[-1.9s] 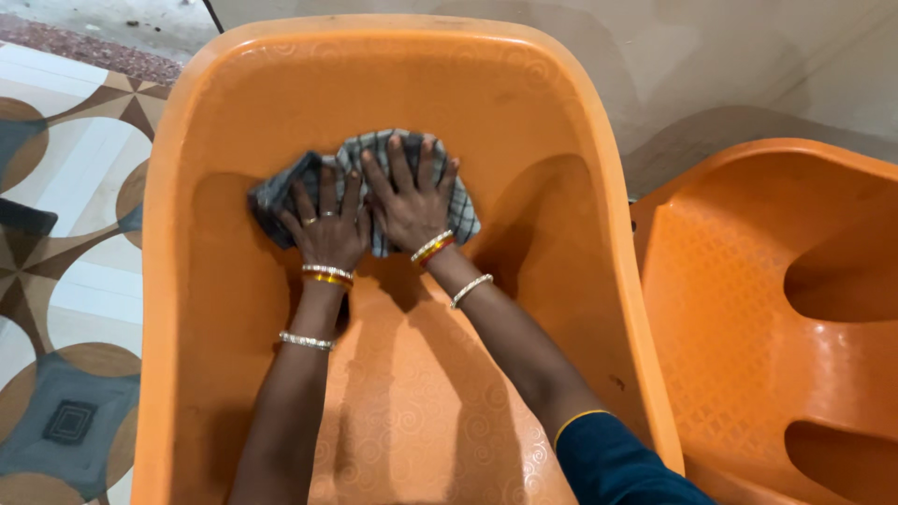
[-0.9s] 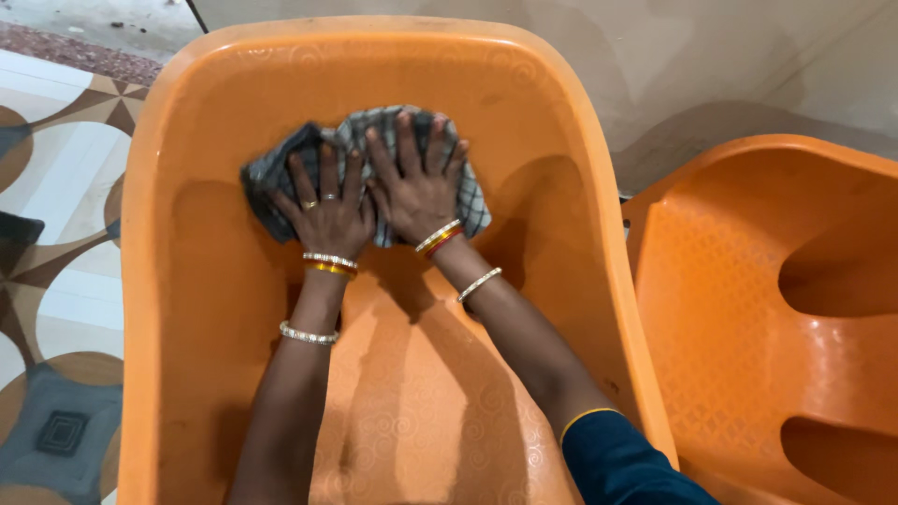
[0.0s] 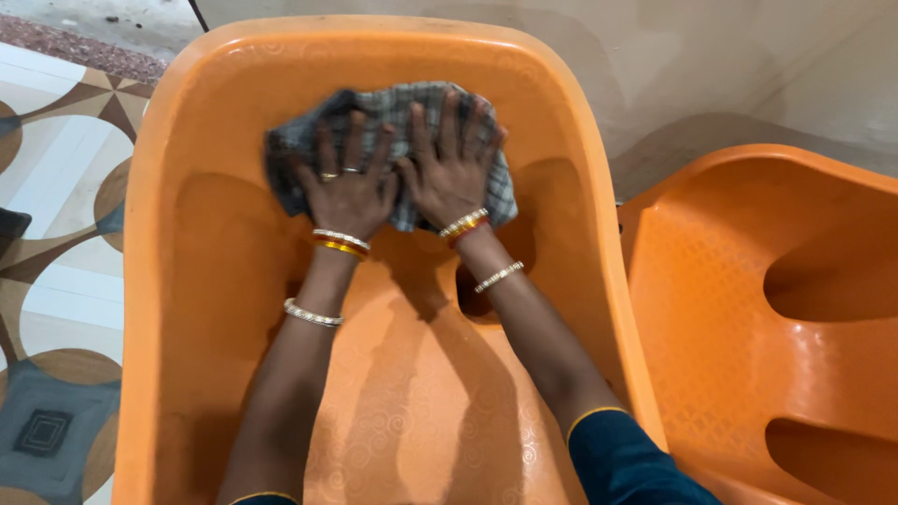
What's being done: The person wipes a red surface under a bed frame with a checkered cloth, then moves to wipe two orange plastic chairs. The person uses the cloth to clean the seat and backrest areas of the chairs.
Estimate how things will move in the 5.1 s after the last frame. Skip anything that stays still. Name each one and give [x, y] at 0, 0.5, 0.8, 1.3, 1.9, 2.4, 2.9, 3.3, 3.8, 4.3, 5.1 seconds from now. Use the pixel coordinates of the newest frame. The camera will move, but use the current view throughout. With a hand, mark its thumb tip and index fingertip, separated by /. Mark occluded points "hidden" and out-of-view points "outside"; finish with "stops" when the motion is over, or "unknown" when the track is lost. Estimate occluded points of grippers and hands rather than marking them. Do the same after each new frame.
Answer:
grey checkered cloth: [390, 157] [449, 98] [514, 156] [492, 118] [580, 256] [585, 276] [612, 423] [609, 384] [620, 499] [631, 463] [616, 492]
left hand: [392, 173]/[388, 130] [448, 111]/[453, 58] [524, 159]/[547, 118] [514, 136]/[528, 86] [579, 262]/[577, 220] [578, 280]/[575, 245] [604, 427]/[596, 383] [615, 391]/[615, 346] outside/[602, 468] [629, 468]/[617, 408] outside/[611, 451]
right hand: [400, 157]/[419, 110] [464, 91]/[492, 34] [540, 150]/[590, 111] [530, 128]/[557, 54] [582, 240]/[598, 187] [597, 264]/[607, 214] [636, 420]/[642, 368] [643, 377]/[630, 326] outside/[658, 452] [655, 472]/[663, 413] [633, 490]/[655, 431]

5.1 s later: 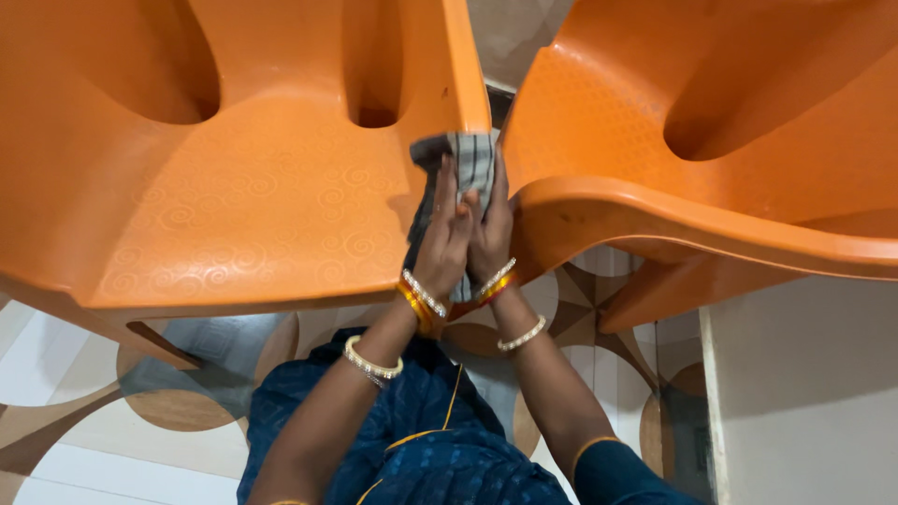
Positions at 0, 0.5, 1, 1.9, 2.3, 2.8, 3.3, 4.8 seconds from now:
grey checkered cloth: [453, 208] [439, 237] [448, 215] [444, 227] [458, 157] [439, 220] [453, 131] [439, 216]
left hand: [467, 212]/[447, 162] [472, 257]/[443, 209] [474, 231]/[448, 178] [468, 249]/[444, 198] [449, 143]/[451, 113] [452, 221]/[442, 187] [445, 108]/[448, 84] [453, 230]/[446, 193]
right hand: [468, 200]/[498, 155] [461, 251]/[483, 213] [474, 212]/[492, 173] [472, 219]/[493, 176] [458, 122]/[465, 82] [445, 195]/[437, 167] [431, 80]/[436, 54] [450, 198]/[456, 153]

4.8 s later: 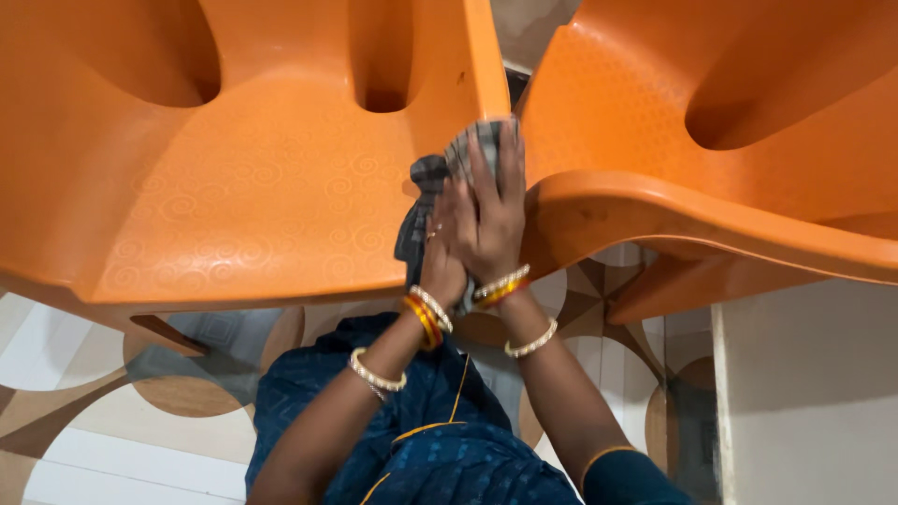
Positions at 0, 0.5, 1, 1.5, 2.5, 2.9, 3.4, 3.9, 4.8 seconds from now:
grey checkered cloth: [452, 208] [467, 150] [453, 222] [405, 241] [339, 245] [326, 232] [315, 191] [301, 260] [284, 218]
left hand: [466, 222]/[459, 182] [459, 141]/[470, 115] [457, 226]/[456, 186] [417, 262]/[414, 225] [334, 233]/[329, 202] [317, 222]/[307, 195] [306, 182]/[303, 157] [294, 257]/[289, 221] [269, 220]/[270, 192]
right hand: [465, 190]/[473, 142] [469, 117]/[477, 76] [471, 206]/[501, 163] [425, 258]/[445, 216] [347, 241]/[368, 208] [338, 243]/[353, 210] [315, 185]/[324, 156] [304, 268]/[302, 226] [272, 220]/[280, 188]

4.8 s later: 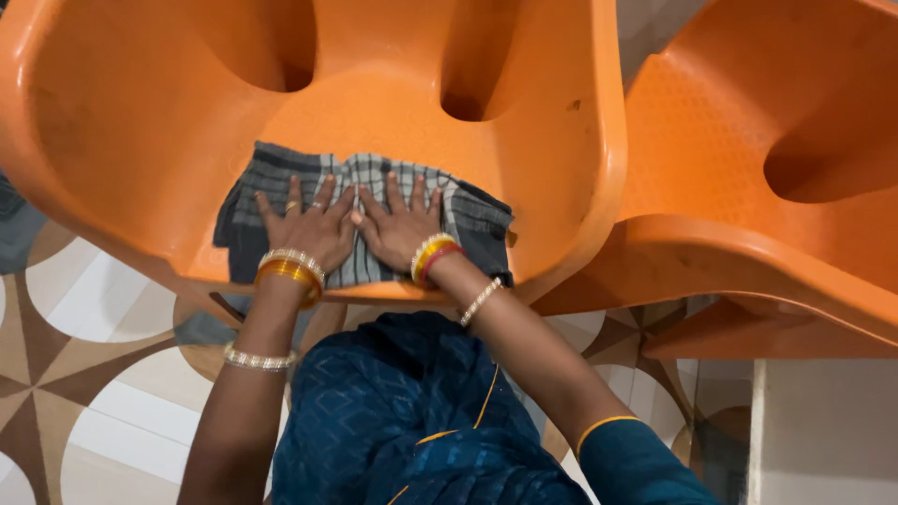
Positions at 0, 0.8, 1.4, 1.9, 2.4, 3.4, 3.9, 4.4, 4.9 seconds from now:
grey checkered cloth: [363, 217] [396, 187] [394, 205] [367, 137] [381, 195] [352, 143] [409, 136] [365, 133] [388, 159]
left hand: [351, 218]/[352, 189] [392, 189]/[401, 164] [388, 200]/[393, 174] [353, 134]/[358, 110] [368, 192]/[372, 161] [336, 140]/[335, 113] [397, 123]/[411, 103] [343, 132]/[346, 106] [369, 149]/[379, 124]
right hand: [356, 219]/[362, 187] [391, 189]/[410, 163] [385, 201]/[402, 177] [353, 130]/[368, 107] [372, 190]/[384, 166] [337, 136]/[344, 111] [399, 123]/[421, 107] [345, 126]/[353, 102] [374, 153]/[391, 131]

